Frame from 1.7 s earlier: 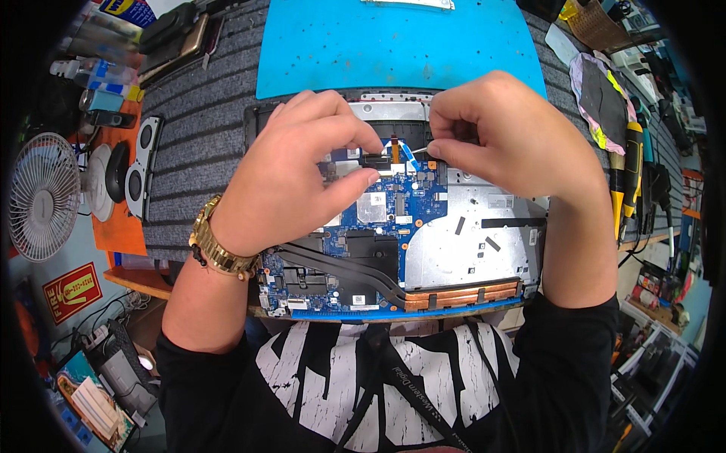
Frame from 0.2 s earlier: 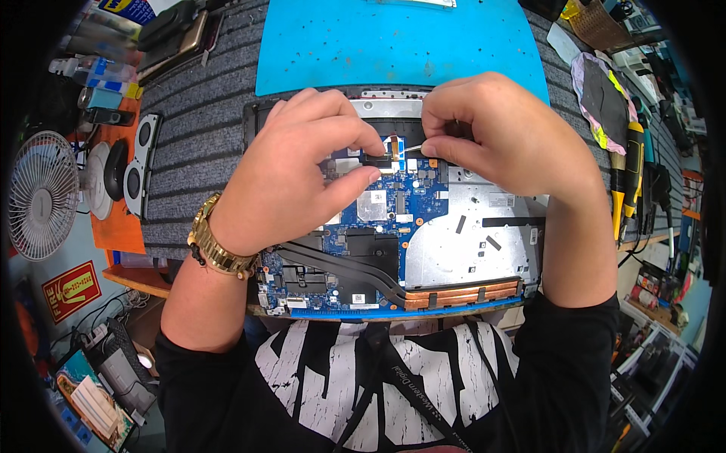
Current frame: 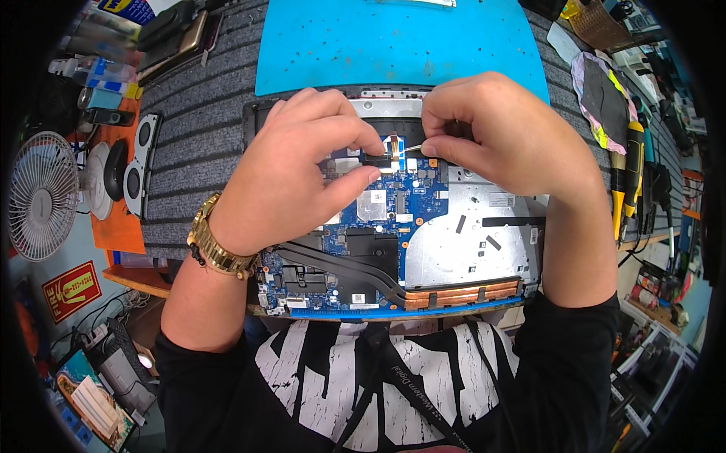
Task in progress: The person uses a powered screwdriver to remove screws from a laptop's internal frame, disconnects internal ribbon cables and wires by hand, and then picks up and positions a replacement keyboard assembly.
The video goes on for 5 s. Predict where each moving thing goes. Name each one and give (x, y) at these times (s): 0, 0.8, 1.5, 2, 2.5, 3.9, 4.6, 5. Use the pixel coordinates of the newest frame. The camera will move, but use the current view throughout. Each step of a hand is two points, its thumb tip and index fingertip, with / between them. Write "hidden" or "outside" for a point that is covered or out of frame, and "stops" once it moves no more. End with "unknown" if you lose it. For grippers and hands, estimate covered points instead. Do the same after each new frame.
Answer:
metal tweezers: (416, 147) (419, 138) (410, 133) (420, 119) (425, 136) (427, 132) (426, 128) (435, 126)
white ribbon cable with blue tip: (402, 148) (404, 145) (395, 135) (387, 125) (389, 127) (400, 146) (396, 147) (392, 150)
left hand: (365, 173)/(367, 153) (363, 169)/(382, 132) (383, 143)/(378, 133) (374, 121)/(364, 118) (378, 123)/(366, 118) (374, 153)/(380, 135) (403, 132)/(394, 118) (411, 129)/(391, 124)
right hand: (434, 149)/(440, 141) (432, 142)/(450, 133) (426, 137)/(447, 132) (420, 142)/(431, 133) (439, 138)/(438, 127) (452, 133)/(457, 123) (445, 128)/(450, 123) (455, 125)/(458, 119)

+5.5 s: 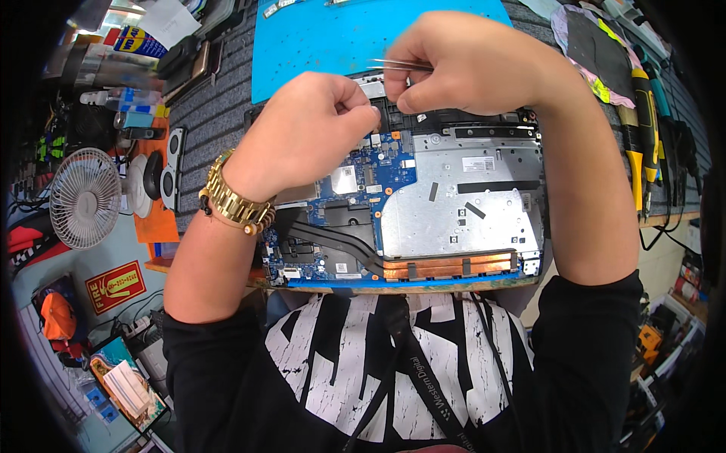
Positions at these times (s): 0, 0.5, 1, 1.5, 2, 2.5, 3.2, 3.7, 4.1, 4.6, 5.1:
metal tweezers: (403, 65) (373, 84) (377, 83) (379, 84) (386, 85) (392, 86) (391, 97) (392, 99) (387, 98) stops
left hand: (370, 118)/(352, 129) (360, 110)/(349, 125) (355, 113)/(346, 113) (352, 147)/(353, 136) (351, 180)/(366, 157) (354, 187)/(371, 156) (356, 191)/(372, 154) (355, 147)/(353, 134) (364, 137)/(362, 126) (367, 138)/(361, 128) (360, 138)/(353, 137)
right hand: (409, 106)/(413, 95) (385, 125)/(386, 109) (390, 120)/(397, 110) (392, 122)/(400, 110) (388, 125)/(391, 114) (393, 127)/(395, 117) (396, 133)/(387, 119) (393, 135)/(385, 121) (392, 136)/(386, 118) stops

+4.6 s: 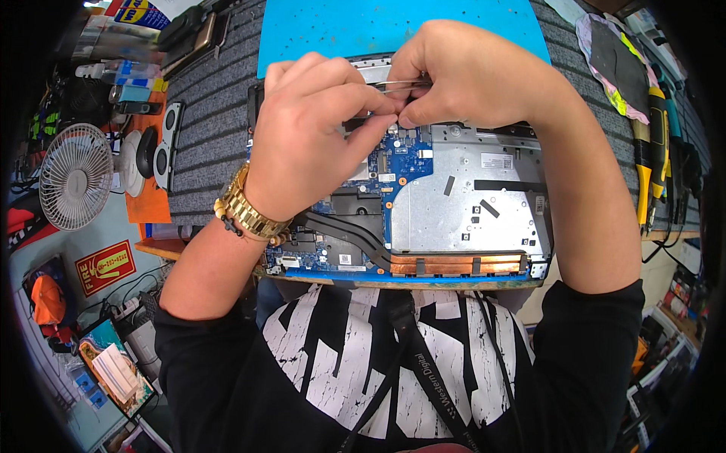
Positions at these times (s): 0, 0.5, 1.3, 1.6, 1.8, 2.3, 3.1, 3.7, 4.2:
metal tweezers: (404, 84) (406, 80) (413, 103) (404, 113) (399, 115) (401, 112) (411, 116) (411, 118) hidden
left hand: (380, 123)/(377, 112) (373, 122)/(366, 121) (370, 121)/(371, 125) (370, 121)/(372, 124) (371, 120)/(373, 124) (357, 125)/(356, 111) (359, 128)/(380, 111) (353, 135)/(386, 122) (357, 139)/(388, 125)
right hand: (410, 123)/(404, 105) (410, 119)/(406, 103) (432, 99)/(444, 108) (425, 110)/(438, 115) (419, 110)/(429, 113) (415, 107)/(422, 102) (427, 112)/(430, 103) (425, 114)/(428, 105) unknown

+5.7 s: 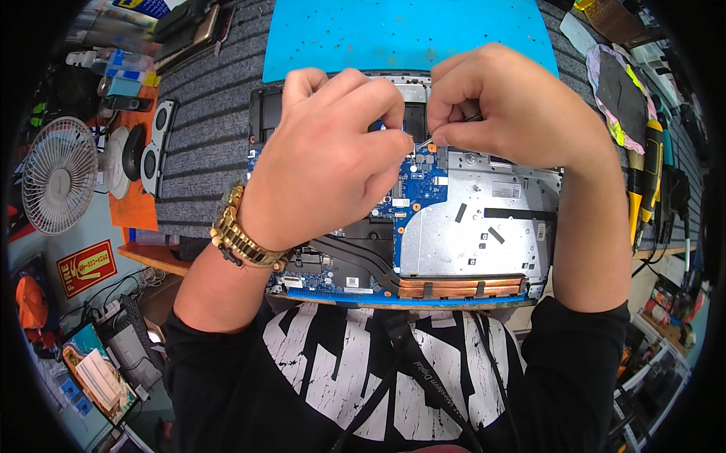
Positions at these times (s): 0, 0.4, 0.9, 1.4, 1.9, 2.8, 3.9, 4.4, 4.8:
metal tweezers: (428, 143) (422, 147) (425, 146) (444, 137) (441, 135) hidden (441, 137) (441, 140) (436, 144)
left hand: (379, 154)/(391, 149) (381, 156)/(391, 152) (386, 155)/(394, 151) (412, 153)/(400, 153) (417, 145)/(408, 147) (417, 148)/(405, 149) (418, 150)/(406, 149) (416, 149)/(403, 148) (410, 153)/(396, 147)
right hand: (442, 138)/(447, 130) (436, 142)/(441, 132) (442, 140)/(446, 132) (458, 137)/(455, 132) (456, 135)/(453, 128) unknown

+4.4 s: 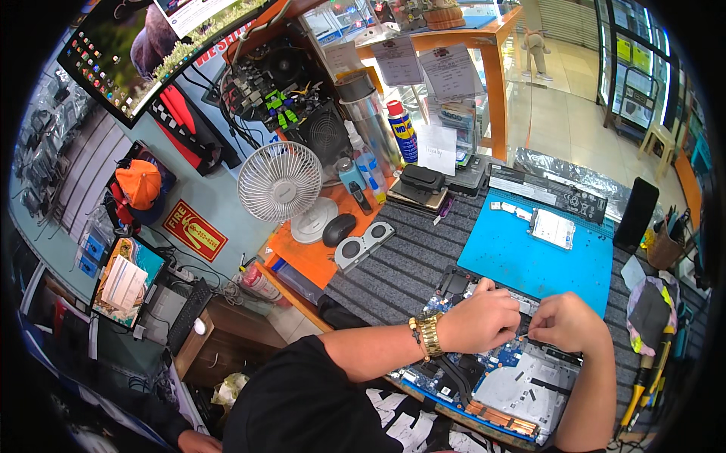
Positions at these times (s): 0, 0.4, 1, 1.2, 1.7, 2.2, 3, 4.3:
left hand: (510, 337)/(504, 333) (506, 337)/(502, 331) (489, 335)/(501, 335) (485, 342)/(503, 340) (499, 331)/(509, 324) (505, 328)/(507, 323) (503, 324)/(507, 320) (482, 335)/(486, 330)

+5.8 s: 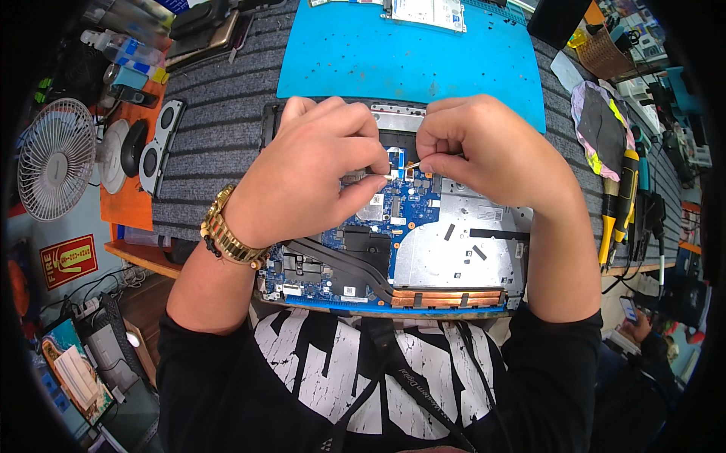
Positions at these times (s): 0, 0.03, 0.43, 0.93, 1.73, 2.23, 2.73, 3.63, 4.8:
left hand: (372, 182)/(371, 174) (372, 182)/(371, 174) (373, 182)/(372, 174) (372, 184)/(385, 169) (373, 182)/(387, 165) (371, 179)/(390, 156) (370, 178)/(389, 157) stops

